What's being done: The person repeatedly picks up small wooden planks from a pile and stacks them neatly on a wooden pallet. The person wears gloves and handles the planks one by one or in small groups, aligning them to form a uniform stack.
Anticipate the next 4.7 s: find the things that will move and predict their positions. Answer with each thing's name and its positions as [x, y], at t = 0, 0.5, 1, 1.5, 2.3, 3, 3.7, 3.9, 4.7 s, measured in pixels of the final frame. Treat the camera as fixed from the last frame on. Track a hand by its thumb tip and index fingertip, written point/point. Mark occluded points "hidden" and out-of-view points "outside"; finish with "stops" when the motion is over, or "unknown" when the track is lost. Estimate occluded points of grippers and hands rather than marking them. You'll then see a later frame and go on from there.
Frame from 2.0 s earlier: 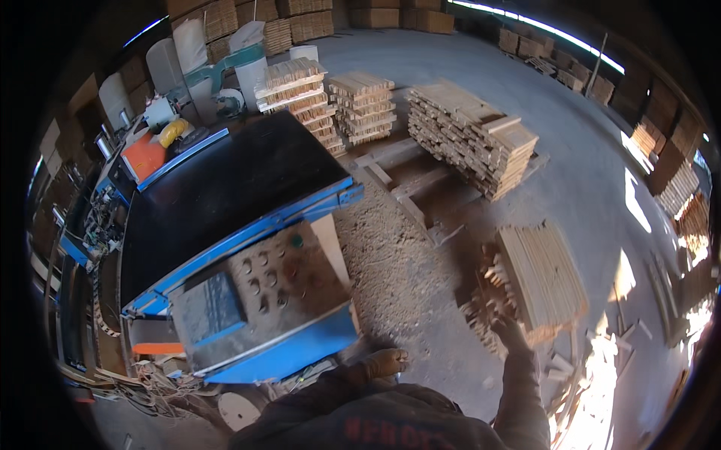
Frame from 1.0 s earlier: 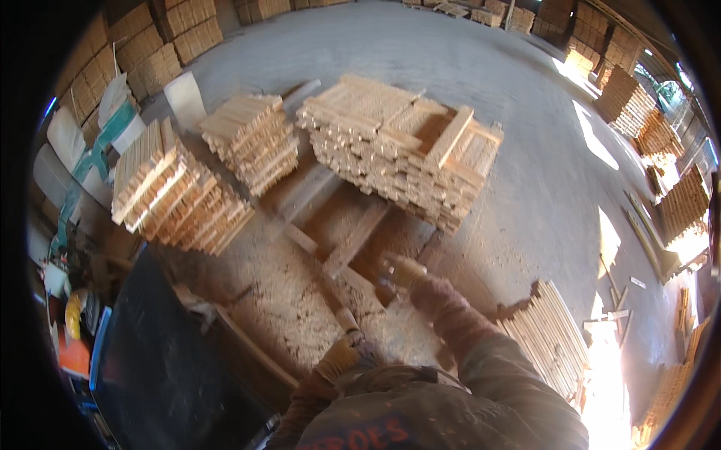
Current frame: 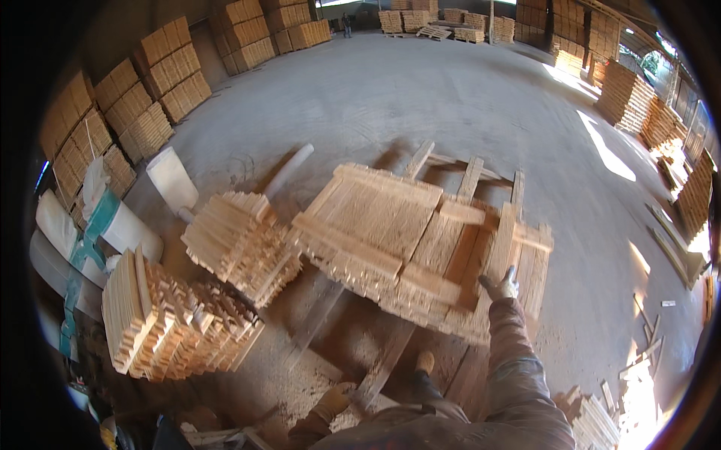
wooden plank: [500, 250] [490, 245] [483, 312] [485, 308] [474, 277] [488, 237] [490, 236] [491, 242] [492, 246]
wooden plank: [346, 244] [346, 244] [356, 248] [385, 199] [394, 197] [357, 242] [355, 247] [358, 246] [328, 228]
wooden plank: [389, 184] [389, 184] [389, 184] [389, 184] [398, 196] hidden hidden hidden hidden
left hand: [363, 391]/[360, 387] [376, 340]/[369, 333] [354, 267]/[366, 242] [378, 209]/[389, 189] [384, 203]/[395, 185] [350, 248]/[363, 230] [350, 260]/[366, 239] [351, 258]/[367, 237] [321, 232]/[316, 217]
right hand: [484, 279]/[518, 266] [497, 286]/[510, 268] [492, 327]/[500, 298] [488, 324]/[499, 298] [482, 291]/[487, 268] [499, 244]/[496, 225] [493, 244]/[490, 216] [492, 250]/[491, 220] [504, 261]/[498, 239]

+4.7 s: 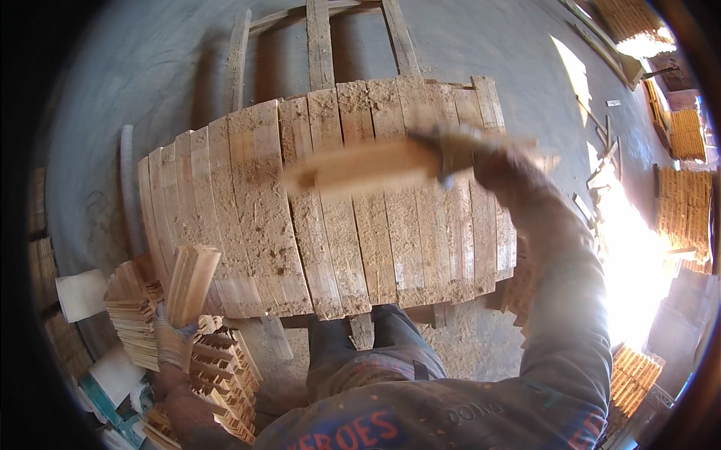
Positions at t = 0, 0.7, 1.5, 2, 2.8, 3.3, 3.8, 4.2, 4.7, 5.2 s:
wooden plank: [406, 161] [397, 185] hidden hidden hidden hidden hidden hidden hidden hidden
wooden plank: [189, 290] [339, 198] hidden hidden hidden hidden hidden hidden hidden hidden
bundle of wooden planks: hidden hidden [432, 216] [432, 216] [402, 217] [386, 212] [362, 213] [348, 214] stops
small stack of wooden planks: hidden [498, 185] [527, 172] [495, 195] [440, 197] hidden hidden hidden hidden hidden
small stack of wooden planks: hidden hidden hidden hidden hidden [151, 248] [151, 248] [149, 244] [166, 227] [166, 228]
left hand: [189, 320]/[169, 299] [350, 144]/[298, 129] [308, 257]/[290, 237] [317, 271]/[308, 252] [363, 264]/[319, 238] [367, 250]/[327, 233] [348, 269]/[319, 246] [171, 242]/[158, 236] [162, 236]/[165, 233] [170, 246]/[179, 238]
right hand: [438, 185]/[410, 143] [370, 192]/[427, 150] [496, 180]/[508, 182] [483, 205]/[481, 192] [416, 228]/[461, 179] [414, 225]/[442, 201] [408, 235]/[440, 205] [479, 220]/[494, 207] [366, 262]/[381, 242] [341, 290]/[363, 264]

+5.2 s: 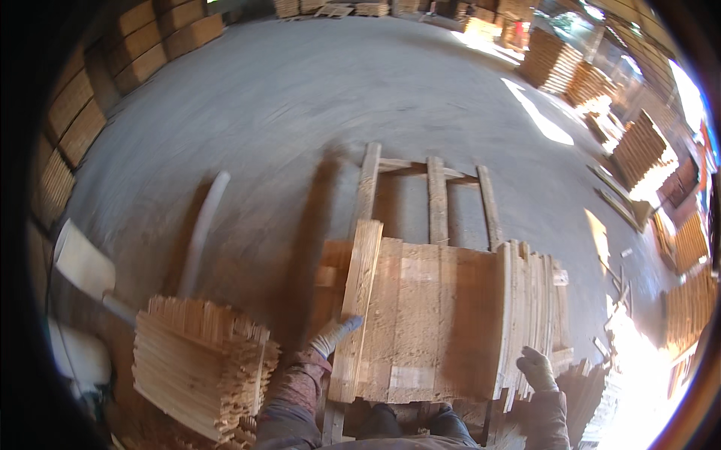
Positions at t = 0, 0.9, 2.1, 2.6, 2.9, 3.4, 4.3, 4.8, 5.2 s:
bundle of wooden planks: [525, 315] [525, 315] [518, 316] [486, 325] [496, 323] [491, 334] [490, 359] outside hidden
small stack of wooden planks: [356, 306] [394, 323] hidden hidden hidden hidden hidden hidden hidden
wooden plank: hidden hidden [429, 312] [387, 322] [452, 309] hidden hidden hidden hidden
left hand: [351, 322]/[352, 320] [382, 336]/[378, 331] [478, 338]/[443, 322] [381, 333]/[369, 335] [447, 327]/[436, 328] [473, 328]/[443, 320] [474, 387]/[436, 366] outside unknown
right hand: [518, 361]/[523, 349] [529, 380]/[535, 366] [525, 348]/[526, 338] [523, 349]/[522, 342] [534, 346]/[534, 338] [535, 336]/[529, 333] [515, 339]/[501, 329] [293, 420]/[273, 392] unknown

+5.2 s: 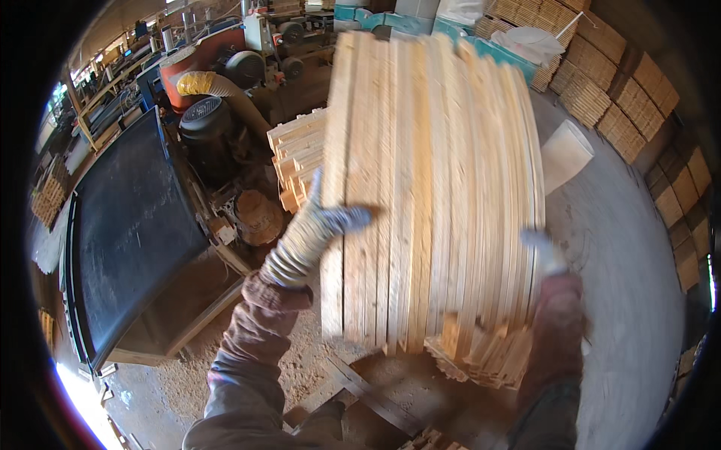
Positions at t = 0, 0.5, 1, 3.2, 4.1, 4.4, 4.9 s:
bundle of wooden planks: [428, 191] [373, 156] [377, 144] stops
left hand: [369, 216]/[355, 167] [325, 166]/[316, 157] [312, 170]/[302, 144] outside outside outside outside
right hand: [523, 237]/[520, 227] [444, 141]/[451, 143] [531, 318]/[533, 313] unknown

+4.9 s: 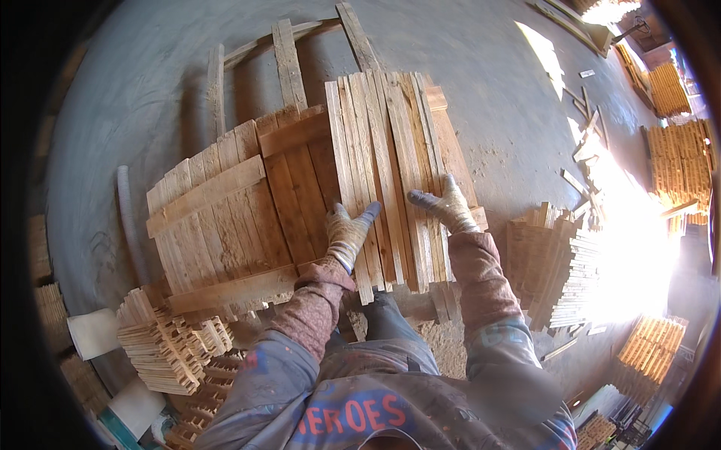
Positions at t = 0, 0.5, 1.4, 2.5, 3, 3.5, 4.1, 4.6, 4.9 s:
bundle of wooden planks: [389, 180] [396, 176] [380, 174] [380, 174] [380, 174] [380, 174] [380, 174] [367, 182] [361, 168]
wooden plank: [233, 290] [233, 290] [172, 277] hidden hidden hidden hidden hidden hidden
wooden plank: [205, 195] [205, 195] [156, 227] [238, 200] [239, 203] [229, 207] [464, 157] hidden hidden
small stack of wooden planks: hidden hidden hidden [176, 256] [189, 247] [202, 242] [282, 196] hidden hidden
left hand: [380, 209]/[331, 199] [345, 251]/[311, 206] [158, 280]/[163, 273] [173, 255]/[180, 252] [179, 257]/[186, 241] [191, 256]/[198, 250] [284, 206]/[277, 199] [342, 202]/[286, 185] [342, 194]/[290, 175]
right hand: [411, 195]/[441, 171] [410, 203]/[460, 167] [182, 239]/[193, 210] [256, 241]/[276, 212] [254, 242]/[274, 216] [243, 243]/[268, 217] [469, 197]/[487, 180] [445, 205]/[449, 182] [439, 186]/[443, 170]

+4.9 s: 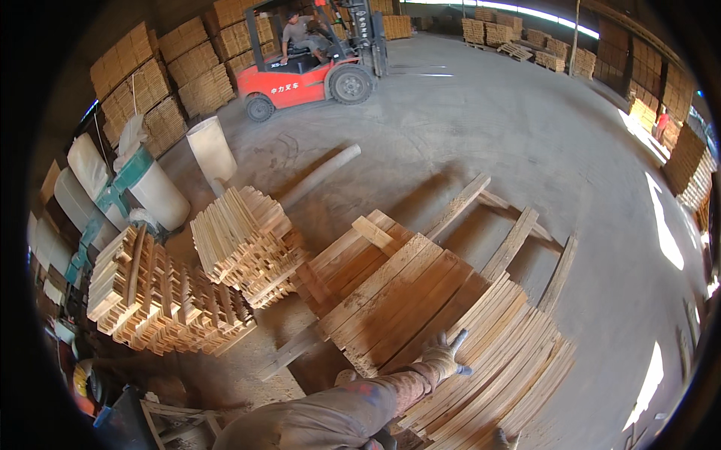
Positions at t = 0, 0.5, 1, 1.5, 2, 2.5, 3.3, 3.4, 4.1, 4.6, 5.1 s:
bundle of wooden planks: [496, 371] [474, 367] [357, 405] [357, 405] [461, 411] [476, 380] [394, 366] [347, 353] [137, 216] [154, 197] [175, 196]
left hand: [469, 371]/[461, 328] [417, 372]/[408, 345] [129, 378]/[115, 378] unknown
right hand: [507, 424]/[518, 418] [509, 423]/[509, 424] [466, 355]/[470, 357] [463, 367]/[464, 366] [504, 434]/[501, 434] [526, 435]/[520, 434] [505, 435]/[504, 432] [496, 427]/[496, 424] [323, 214]/[331, 209] [247, 178]/[254, 176] [219, 192]/[221, 195]

